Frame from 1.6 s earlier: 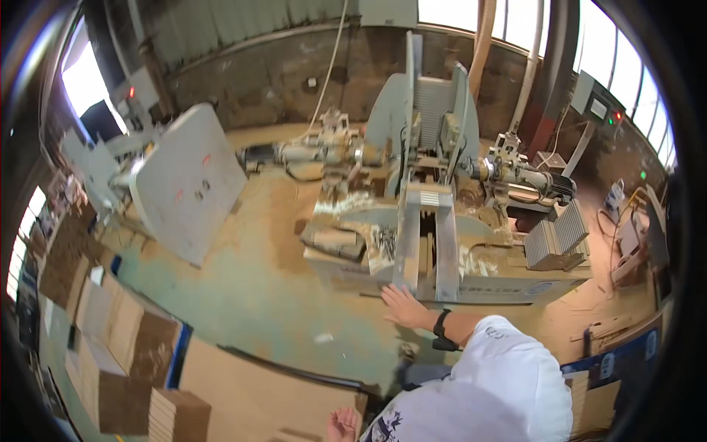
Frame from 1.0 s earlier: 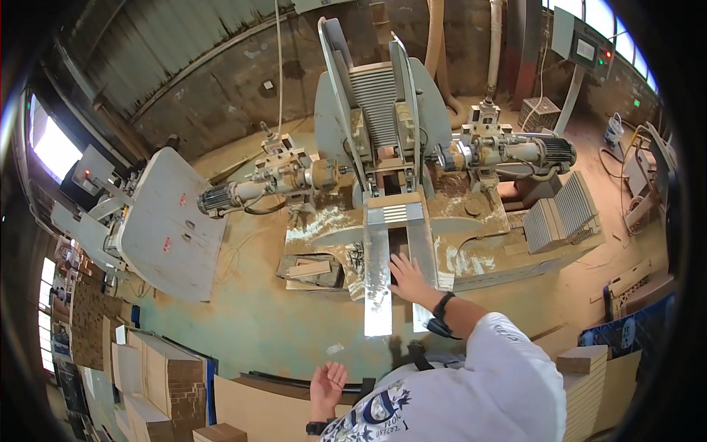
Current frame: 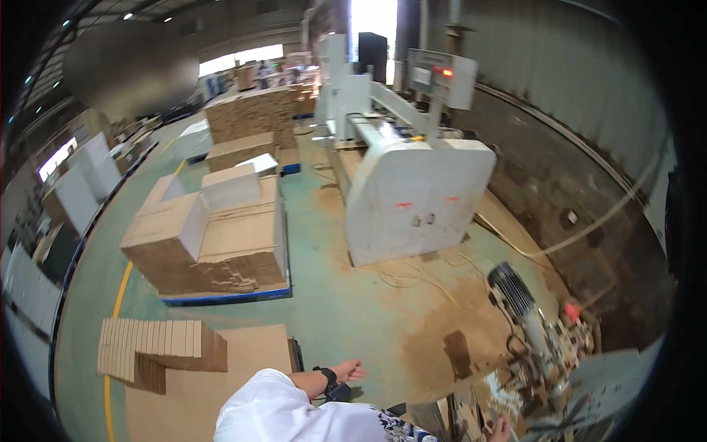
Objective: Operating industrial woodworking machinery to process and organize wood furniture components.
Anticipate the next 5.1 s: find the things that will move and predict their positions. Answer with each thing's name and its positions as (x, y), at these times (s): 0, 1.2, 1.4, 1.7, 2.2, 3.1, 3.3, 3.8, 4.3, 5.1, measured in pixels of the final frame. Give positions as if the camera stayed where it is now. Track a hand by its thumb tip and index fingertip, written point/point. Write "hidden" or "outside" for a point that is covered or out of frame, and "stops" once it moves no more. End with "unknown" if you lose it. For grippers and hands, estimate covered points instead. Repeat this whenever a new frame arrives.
left hand: (361, 361)/(362, 367) (279, 307)/(278, 311) (273, 276)/(273, 283) (277, 245)/(281, 250) (280, 203)/(284, 207) (288, 162)/(291, 165) (284, 159)/(282, 160) (288, 151)/(288, 155) (316, 135)/(314, 136) (287, 152)/(285, 154)
right hand: (502, 421)/(505, 417) (382, 232)/(382, 237) (376, 223)/(378, 230) (350, 199)/(350, 204) (336, 168)/(336, 172) (360, 174)/(361, 179) (352, 170)/(353, 174) (341, 166)/(343, 171) (286, 165)/(283, 171) (244, 167)/(244, 171)

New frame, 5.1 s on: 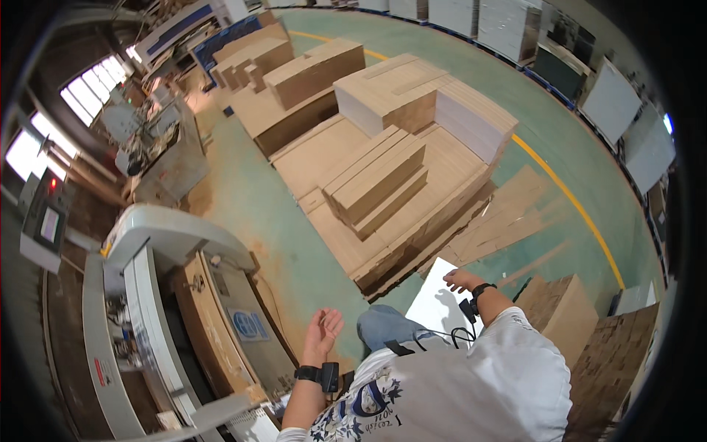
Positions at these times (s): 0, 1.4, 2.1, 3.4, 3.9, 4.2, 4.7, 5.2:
stack of plain wooden boards: (383, 180) (374, 215) (339, 236) outside hidden hidden hidden hidden
left hand: (318, 311)/(328, 311) (314, 263)/(322, 264) (340, 269)/(339, 262) outside unknown
right hand: (444, 277)/(445, 279) (422, 193)/(414, 204) (360, 227)/(341, 223) unknown

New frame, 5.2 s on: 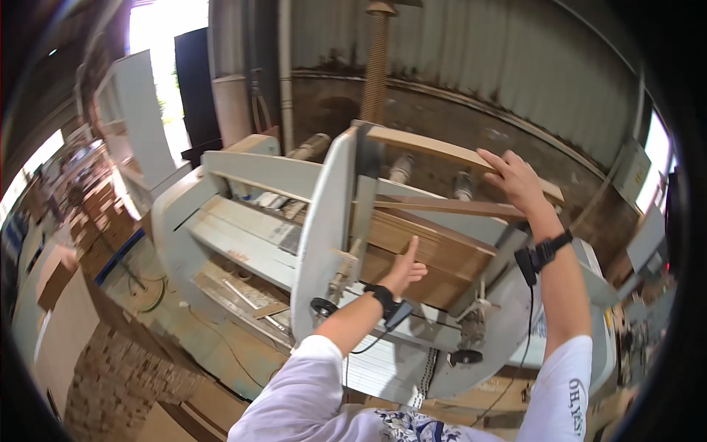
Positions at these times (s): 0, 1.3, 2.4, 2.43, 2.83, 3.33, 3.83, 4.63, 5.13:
stack of plain wooden boards: (447, 199) (434, 245) stops
bundle of white-edged dovetailed boards: hidden (355, 390) (355, 390) (355, 390) (371, 392) (377, 397) (377, 408) (364, 427) (370, 422)
left hand: (416, 239)/(414, 256) outside (326, 351)/(324, 340) (326, 346)/(323, 335) (318, 339)/(326, 337) (353, 391)/(367, 361) (359, 402)/(375, 371) (311, 378)/(307, 359) (325, 381)/(316, 357)
right hand: (488, 178)/(482, 153) outside (409, 418)/(427, 410) (409, 417)/(426, 409) (405, 416)/(422, 409) (402, 414)/(421, 408) (407, 416)/(433, 412) (417, 414)/(424, 403) (415, 416)/(429, 407)

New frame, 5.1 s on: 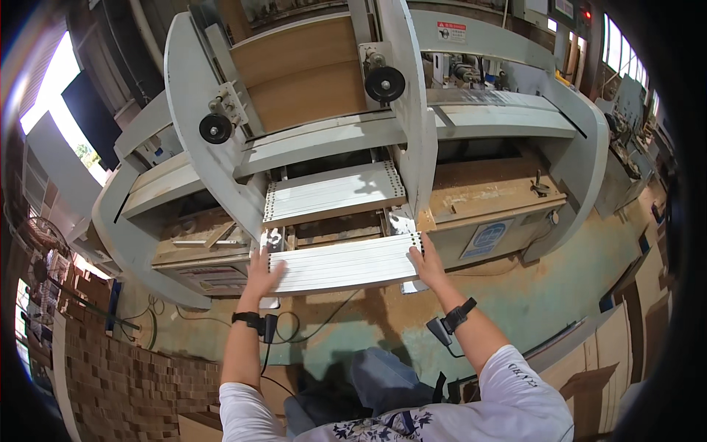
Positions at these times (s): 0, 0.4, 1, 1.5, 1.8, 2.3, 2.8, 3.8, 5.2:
bundle of white-edged dovetailed boards: (345, 265) (329, 273) (357, 345) (379, 281) (389, 242) (397, 247) (257, 380) (233, 421) hidden
left hand: (285, 266)/(264, 248) (343, 292)/(346, 243) (368, 364)/(401, 356) (350, 354)/(341, 327) (282, 418)/(260, 409) (246, 439)/(234, 438) outside outside (241, 227)/(251, 226)
right hand: (412, 250)/(423, 233) (413, 247)/(422, 231) (408, 339)/(402, 346) (404, 302)/(390, 253) (413, 261)/(396, 222) (416, 261)/(396, 217) (296, 372)/(282, 345) (238, 417)/(244, 410) (383, 286)/(383, 264)

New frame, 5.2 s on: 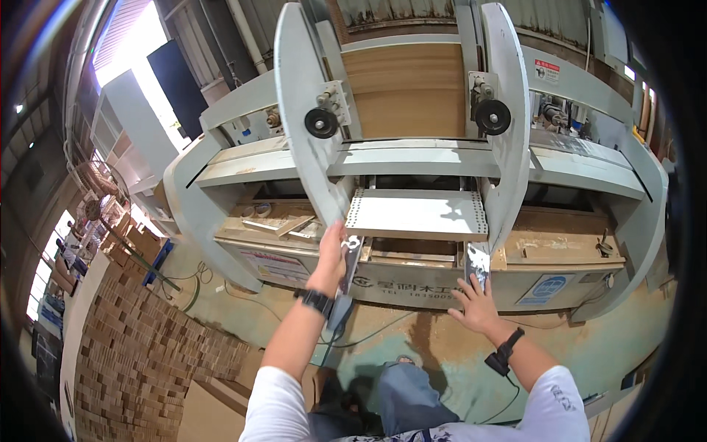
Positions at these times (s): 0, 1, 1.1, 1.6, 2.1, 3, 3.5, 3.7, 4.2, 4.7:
bundle of white-edged dovetailed boards: (416, 213) (419, 221) (422, 222) (419, 242) (403, 355) (468, 272) (479, 276) (469, 278) (476, 279) (470, 276)
left hand: (334, 223)/(342, 225) (371, 214)/(359, 200) (396, 236)/(389, 204) (411, 266)/(416, 226) (393, 377)/(421, 342) (398, 367)/(388, 343) (383, 345)/(370, 326) (391, 287)/(380, 271) (397, 258)/(395, 252) (402, 267)/(395, 255)
right hand: (452, 313)/(457, 292) (451, 315)/(457, 295) (451, 316)/(458, 295) (452, 314)/(458, 289) (436, 332)/(441, 308) (482, 310)/(482, 266) (490, 304)/(482, 262) (483, 306)/(474, 266) (521, 270)/(534, 245) (534, 268)/(541, 262)

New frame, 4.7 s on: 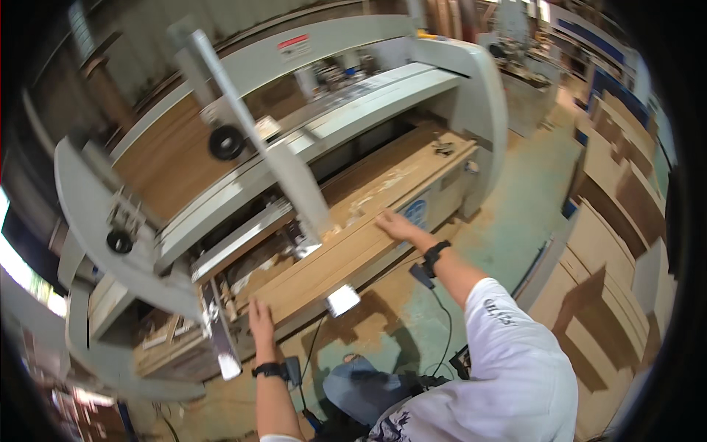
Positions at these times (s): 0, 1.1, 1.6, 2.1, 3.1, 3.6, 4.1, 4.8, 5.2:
bundle of white-edged dovetailed boards: (324, 269) (328, 267) (245, 435) outside hidden hidden hidden hidden hidden
single white-edged dovetailed board: (245, 244) (245, 244) (245, 244) (245, 244) (245, 244) (245, 244) (245, 244) (247, 275) (245, 345)
left hand: (262, 304)/(252, 297) (259, 349)/(247, 346) outside/(319, 438) outside outside (304, 435)/(305, 430) (250, 280)/(260, 282) (239, 276)/(246, 276) (263, 335)/(254, 323)
right hand: (375, 221)/(382, 209) (361, 281)/(324, 254) (249, 434)/(245, 429) outside outside (304, 335)/(295, 316) (331, 294)/(324, 269) (326, 296)/(319, 266) (316, 317)/(309, 286)

